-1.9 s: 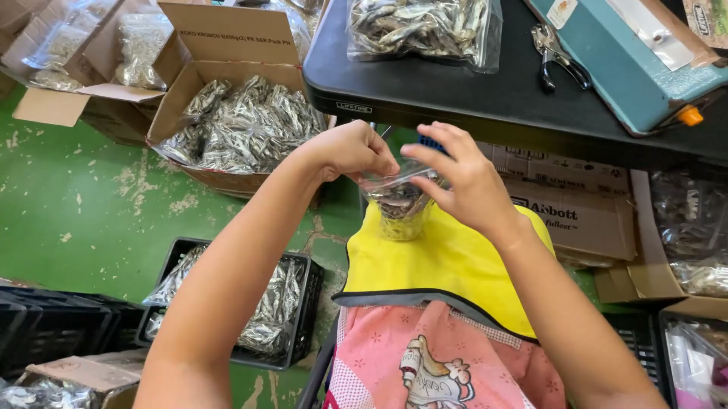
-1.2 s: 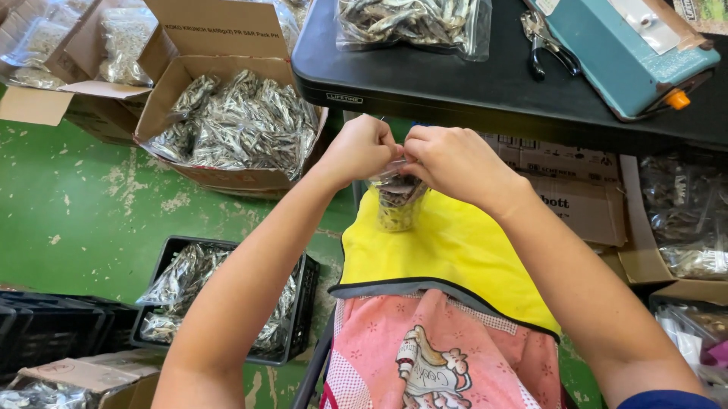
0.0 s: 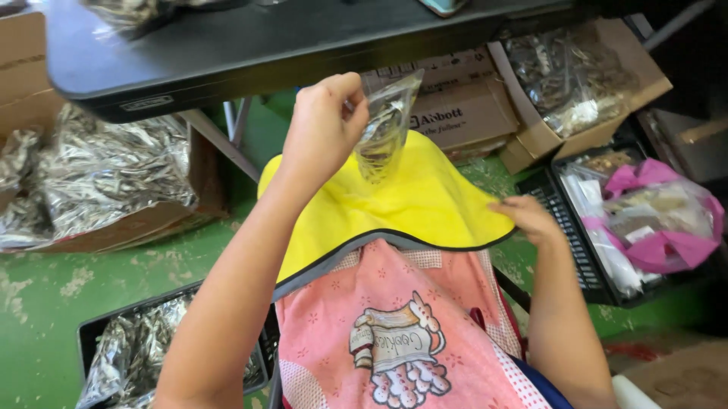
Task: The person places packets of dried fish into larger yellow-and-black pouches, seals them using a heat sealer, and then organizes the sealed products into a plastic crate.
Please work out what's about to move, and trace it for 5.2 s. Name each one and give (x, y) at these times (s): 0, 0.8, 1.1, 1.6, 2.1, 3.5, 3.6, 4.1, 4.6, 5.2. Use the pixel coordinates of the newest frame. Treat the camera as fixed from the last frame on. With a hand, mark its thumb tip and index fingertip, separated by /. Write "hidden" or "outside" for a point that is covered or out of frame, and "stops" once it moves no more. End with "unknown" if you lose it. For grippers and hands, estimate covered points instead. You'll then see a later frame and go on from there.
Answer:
clear bag of dried fish: (384, 131) (287, 186) (285, 186) (281, 175) (290, 182) (269, 186) (273, 185) (286, 179) (290, 234) (291, 238)
yellow cloth with black trim: (387, 204) (316, 211) (320, 204) (331, 205) (316, 226) (331, 217) (335, 217) (373, 207) stops
left hand: (355, 108)/(350, 118) (248, 110)/(254, 126) (271, 147)/(263, 131) (264, 140)/(248, 114) (300, 119)/(269, 122) (234, 153)/(230, 154) (241, 151)/(237, 152) (251, 160)/(254, 163) (276, 192)/(259, 174) (320, 264)/(307, 252)
right hand: (488, 207)/(500, 200) (279, 160)/(284, 148) (268, 137)/(275, 115) (290, 139)/(287, 111) (297, 234)/(293, 217) (321, 146)/(294, 124) (326, 145)/(298, 119) (402, 160)/(377, 93) (320, 193)/(319, 193) (235, 250)/(240, 244)

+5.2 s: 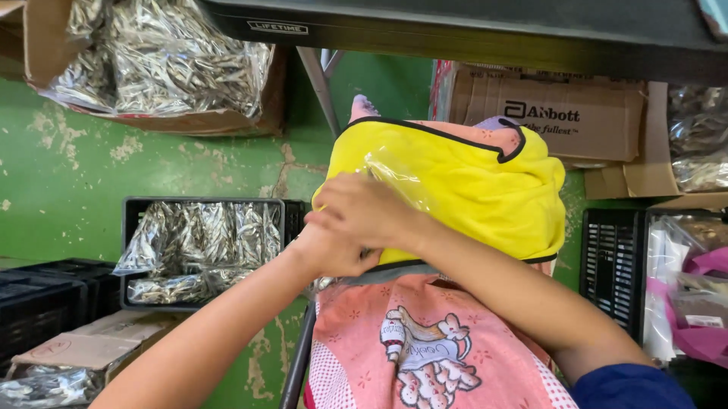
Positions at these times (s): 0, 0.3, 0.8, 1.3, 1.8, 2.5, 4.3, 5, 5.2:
clear bag of dried fish: (366, 216) (363, 192) (364, 180) (369, 191) (365, 186) (358, 191) outside outside outside
left hand: (386, 253)/(373, 230) (383, 256)/(371, 232) (388, 259)/(378, 227) (386, 248)/(395, 188) (386, 247)/(395, 185) (391, 248)/(399, 186) outside outside outside
right hand: (312, 214)/(315, 206) (302, 239)/(320, 222) (324, 210)/(328, 203) (414, 203)/(415, 199) (400, 185)/(402, 183) (374, 170)/(382, 167) outside outside outside

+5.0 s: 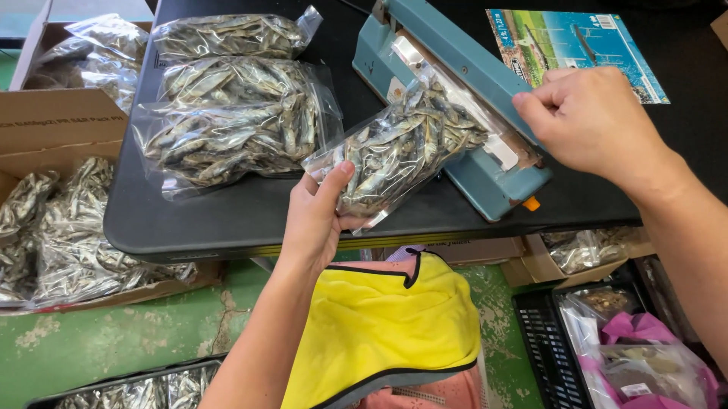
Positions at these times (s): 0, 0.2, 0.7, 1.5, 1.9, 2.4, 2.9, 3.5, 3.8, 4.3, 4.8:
clear bag of dried fish: (398, 148) (399, 150) (403, 152) (407, 153) (411, 150) (486, 236) (647, 196) (633, 166) (633, 166) hidden hidden
clear bag of dried fish: (233, 139) (233, 139) (233, 139) (233, 139) (233, 139) (233, 139) (233, 139) (253, 138) (265, 240) (289, 373) (297, 372)
teal heat sealer: (453, 105) (453, 105) (457, 108) (460, 108) (463, 108) (468, 125) stops
left hand: (348, 163)/(344, 161) (349, 164)/(345, 163) (352, 166)/(346, 164) (348, 168)/(342, 170) (349, 168)/(341, 167) (397, 250)/(397, 217) (586, 300)/(568, 246) (272, 188)/(253, 116) (299, 286)/(210, 242) (256, 352)/(276, 355) (275, 346)/(278, 342)
right hand: (522, 96)/(568, 131) (519, 101)/(558, 141) (524, 108)/(552, 152) (535, 113)/(552, 154) (540, 104)/(562, 148) (575, 190)/(562, 167) (680, 249)/(683, 251) (365, 186)/(368, 149) (299, 236)/(296, 206) (308, 347)/(300, 329) (300, 355)/(297, 356)

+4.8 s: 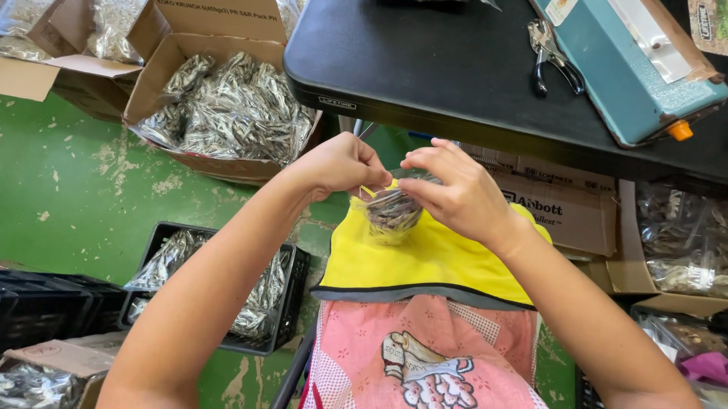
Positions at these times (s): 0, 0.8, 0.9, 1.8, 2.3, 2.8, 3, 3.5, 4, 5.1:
clear bag of dried fish: (394, 209) (367, 230) (373, 245) (368, 237) (368, 222) (372, 235) (374, 233) (372, 230) (370, 230) (541, 85)
left hand: (385, 179)/(385, 181) (408, 212)/(409, 216) (405, 210)/(415, 212) (376, 281)/(366, 257) (382, 281)/(375, 242) (392, 283)/(398, 231) (392, 281)/(399, 230) (393, 277)/(399, 227) (394, 278)/(398, 227) (461, 89)/(464, 80)
right hand: (406, 188)/(405, 186) (398, 244)/(390, 195) (409, 241)/(398, 214) (325, 258)/(338, 245) (341, 235)/(344, 228) (415, 241)/(414, 237) (413, 236)/(415, 237) (398, 225)/(400, 222) (380, 209)/(384, 208) outside

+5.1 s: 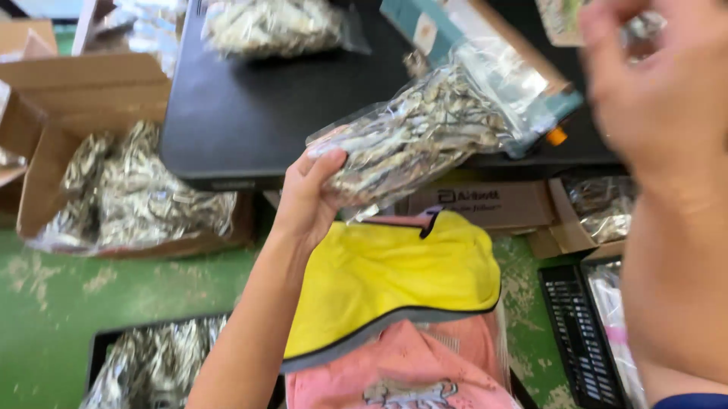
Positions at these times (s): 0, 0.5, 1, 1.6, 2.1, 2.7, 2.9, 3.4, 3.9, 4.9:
clear bag of dried fish: (415, 134) (431, 80) (429, 79) (429, 79) (429, 78) (430, 84) (433, 89) (661, 164) outside hidden
clear bag of dried fish: (276, 28) (276, 28) (276, 28) (276, 28) (276, 28) (276, 28) (276, 28) (276, 28) (276, 28) (299, 139)
teal heat sealer: (489, 51) (482, 39) (484, 40) (483, 40) (483, 38) (489, 41) (492, 30) (493, 67) stops
left hand: (341, 154)/(347, 136) (368, 84)/(372, 92) (372, 84)/(377, 91) (369, 90)/(373, 94) (368, 92)/(370, 101) (367, 95)/(372, 97) (368, 103)/(370, 106) (573, 171)/(565, 126) (575, 198)/(577, 165) (298, 181)/(271, 98)
right hand: (555, 29)/(565, 18) (552, 0)/(601, 35) (565, 26)/(581, 64) (565, 35)/(567, 76) (564, 33)/(564, 75) (562, 31)/(566, 69) (580, 10)/(592, 18) outside (687, 168)/(642, 173) (338, 122)/(341, 102)

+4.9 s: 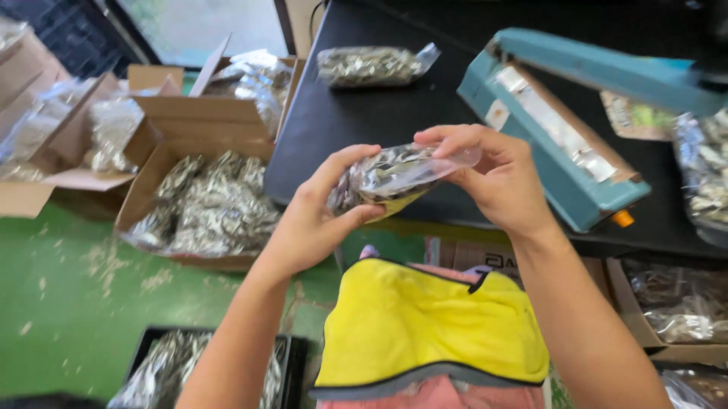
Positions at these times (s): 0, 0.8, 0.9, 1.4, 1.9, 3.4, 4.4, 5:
clear bag of dried fish: (392, 178) (366, 329) (361, 322) (359, 311) (355, 339) (351, 334) (366, 327) (364, 325)
left hand: (384, 212)/(377, 145) (355, 296)/(364, 301) (353, 294)/(358, 297) (356, 273)/(358, 277) (371, 324)/(352, 272) (399, 368)/(383, 336) (384, 363)/(385, 318) (385, 362)/(385, 314)
right hand: (429, 169)/(432, 155) (384, 298)/(379, 291) (377, 298)/(373, 281) (364, 288)/(374, 279) (377, 291)/(385, 293) (311, 360)/(314, 352) (402, 331)/(404, 328) (384, 313)/(385, 309)

